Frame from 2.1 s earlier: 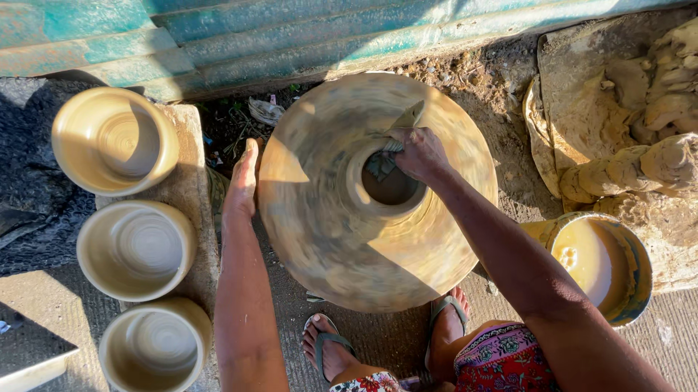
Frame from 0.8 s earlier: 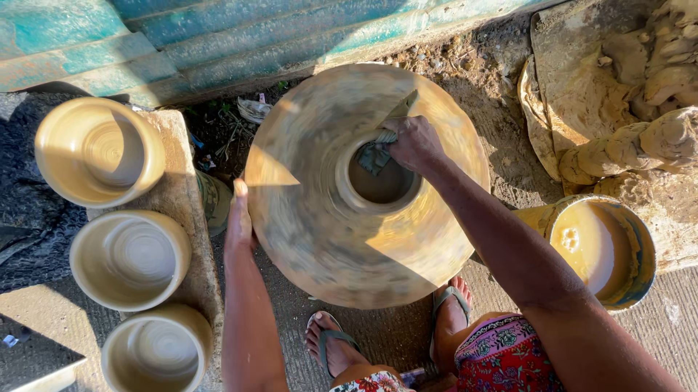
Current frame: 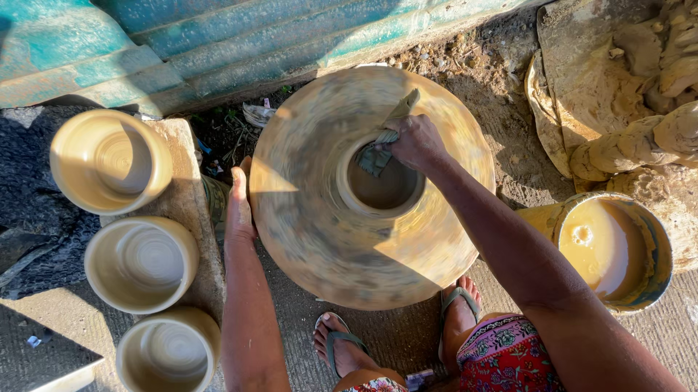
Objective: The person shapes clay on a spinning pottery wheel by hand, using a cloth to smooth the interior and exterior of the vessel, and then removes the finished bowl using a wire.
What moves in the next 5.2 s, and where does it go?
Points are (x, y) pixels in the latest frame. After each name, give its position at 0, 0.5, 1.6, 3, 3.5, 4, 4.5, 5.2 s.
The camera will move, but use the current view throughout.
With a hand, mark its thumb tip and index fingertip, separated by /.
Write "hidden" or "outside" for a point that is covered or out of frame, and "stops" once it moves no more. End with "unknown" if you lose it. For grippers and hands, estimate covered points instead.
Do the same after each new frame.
round pottery wheel: (372, 187) (378, 187) (363, 184) (348, 191) (348, 191) (361, 182) (356, 181) (360, 173)
left hand: (233, 171)/(247, 161) (262, 245)/(259, 220) (282, 256)/(277, 241) (320, 321)/(352, 309) (320, 321)/(352, 309) (275, 279)/(320, 258) (217, 199)/(262, 183) (203, 180)/(261, 170)
right hand: (376, 149)/(379, 127) (379, 150)/(385, 132) (375, 146)/(385, 126) (377, 142)/(381, 117) (380, 134)/(392, 135) (382, 136)/(389, 132) (381, 138)/(384, 130) (380, 135)/(386, 126)

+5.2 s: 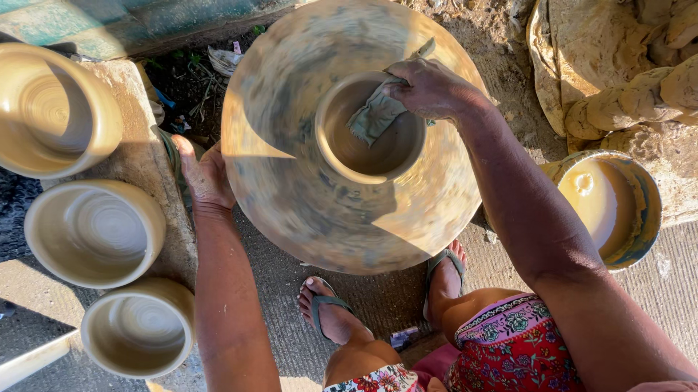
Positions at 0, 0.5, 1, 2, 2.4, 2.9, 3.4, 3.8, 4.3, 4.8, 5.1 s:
grey-green smoothing cloth: (378, 112) (366, 103) (371, 106) (372, 101) (374, 94) (373, 106) (374, 99) (378, 95) (384, 94) stops
wet clay bowl: (371, 128) (373, 133) (380, 136) (371, 132) (375, 127) (366, 141) (361, 136) (355, 135) (358, 133) (354, 131) (359, 125)
left hand: (169, 145)/(239, 132) (258, 220)/(240, 212) (210, 165)/(221, 150) (262, 231)/(261, 218) (266, 225)/(266, 214) (327, 276)/(313, 258) (318, 274)/(310, 262) (313, 266)/(309, 255) (314, 266)/(311, 254) (312, 268)/(307, 261) (319, 283)/(316, 278)
right hand: (383, 92)/(389, 80) (377, 102)/(370, 80) (379, 102)/(375, 80) (386, 96)/(382, 74) (388, 97)/(379, 73) (379, 109)/(377, 82) (383, 104)/(377, 75) (386, 100)/(379, 74) (391, 99)/(381, 73) (394, 97)/(381, 70) (401, 95)/(390, 69)

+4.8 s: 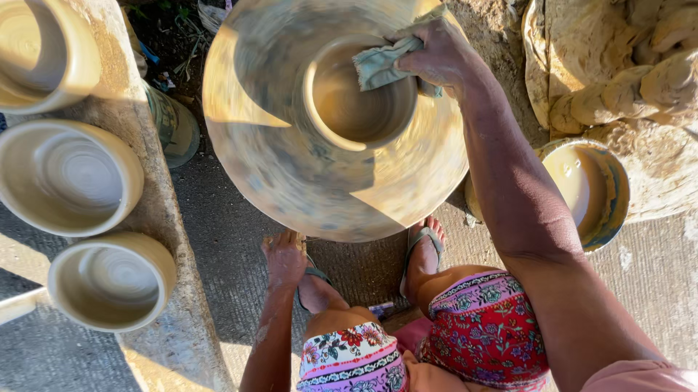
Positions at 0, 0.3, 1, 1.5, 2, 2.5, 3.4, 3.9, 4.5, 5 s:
round pottery wheel: (338, 109) (338, 109) (338, 109) (338, 109) (338, 109) (338, 109) (338, 109) (355, 102) (351, 96) (358, 95)
grey-green smoothing cloth: (384, 63) (388, 59) (473, 86) (648, 206) (604, 208) stops
wet clay bowl: (359, 94) (363, 87) stops
thin cutting wire: hidden (327, 243) (349, 234) (393, 236) (530, 174) (421, 12) hidden hidden hidden hidden
left hand: (303, 241)/(298, 233) (309, 255)/(306, 251) (327, 271)/(317, 249) (361, 268)/(359, 257) (511, 180)/(510, 179) outside/(282, 4) (326, 240)/(322, 252) (278, 207)/(262, 196) (256, 161)/(213, 152) (353, 141)/(311, 69)
right hand: (400, 65)/(390, 36) (408, 63)/(399, 36) (496, 91)/(487, 78) (635, 203)/(654, 180) (555, 175)/(532, 160) (526, 27)/(526, 32) (465, 135)/(474, 139) (453, 150)/(464, 106) (376, 143)/(395, 60) (375, 148)/(391, 66)

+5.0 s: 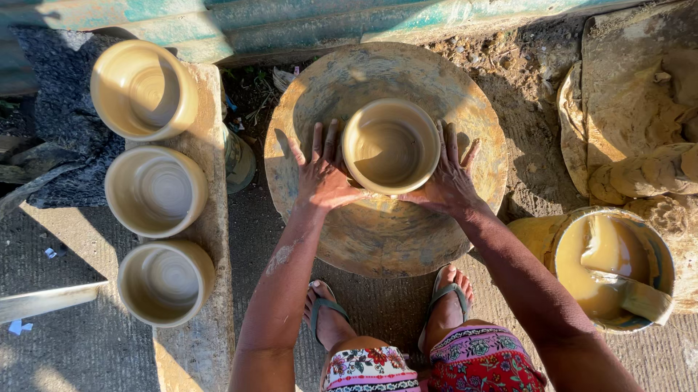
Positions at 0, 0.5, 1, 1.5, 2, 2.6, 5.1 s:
wet clay bowl: (390, 146) (389, 119) (349, 113) (218, 369) (190, 364) (187, 358) hidden
left hand: (377, 192)/(349, 129) (385, 181)/(354, 127) (349, 252)/(292, 206) outside/(258, 382) outside/(231, 371) outside/(233, 363) unknown
right hand: (396, 201)/(419, 133) (466, 133)/(414, 113) (380, 125)/(349, 118) (237, 303)/(226, 307) (229, 302)/(215, 316) (231, 297)/(219, 307) outside

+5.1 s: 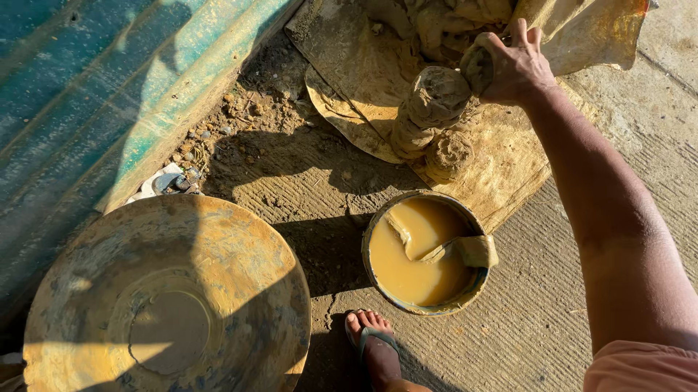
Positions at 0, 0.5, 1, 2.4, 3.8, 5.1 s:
round pottery wheel: (167, 310) (205, 305) (213, 300) (230, 303) (227, 315) (220, 321)
lump of clay: (480, 68) (333, 174) (184, 312) (197, 314) (193, 339) (227, 292)
right hand: (484, 97)/(478, 42) (358, 204)/(318, 149) (215, 336)/(164, 287) (147, 295)/(122, 246) (153, 336)/(109, 313) (210, 286)/(210, 253)

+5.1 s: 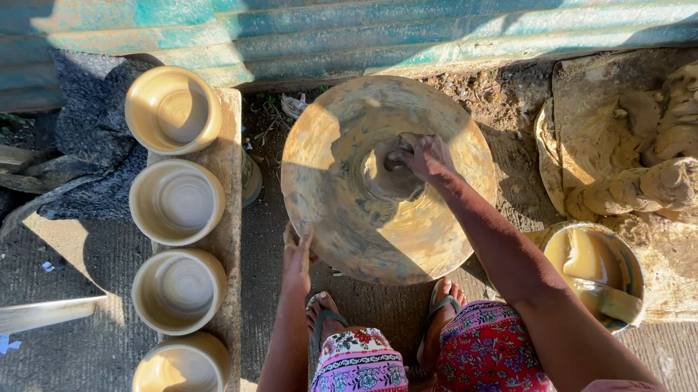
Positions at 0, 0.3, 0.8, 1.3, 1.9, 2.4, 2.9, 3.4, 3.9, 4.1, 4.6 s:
round pottery wheel: (388, 181) (386, 178) (388, 181) (392, 188) (396, 185) (398, 178) (397, 179) (397, 170) (395, 175) (394, 180) (395, 168)
lump of clay: (393, 170) (391, 165) (394, 167) (394, 174) (401, 171) (400, 165) (399, 167) (402, 157) (397, 161) (398, 168) (399, 159)
left hand: (312, 232)/(304, 230) (342, 255)/(321, 250) (336, 257)/(324, 251) (319, 247)/(310, 239) (320, 239)/(312, 234) (335, 252)/(327, 246) (333, 250)/(324, 249) (340, 252)/(328, 246) (327, 245)/(314, 249) (309, 222)/(297, 219) (326, 231)/(311, 229)
right hand: (392, 155)/(407, 136) (391, 155)/(400, 129) (387, 160)/(396, 123) (390, 163)/(400, 130) (396, 158)/(397, 130) (396, 160)/(395, 120) (393, 157)/(389, 117) (396, 153)/(394, 107) (393, 158)/(390, 109) (393, 162)/(391, 113) (401, 154)/(404, 106)

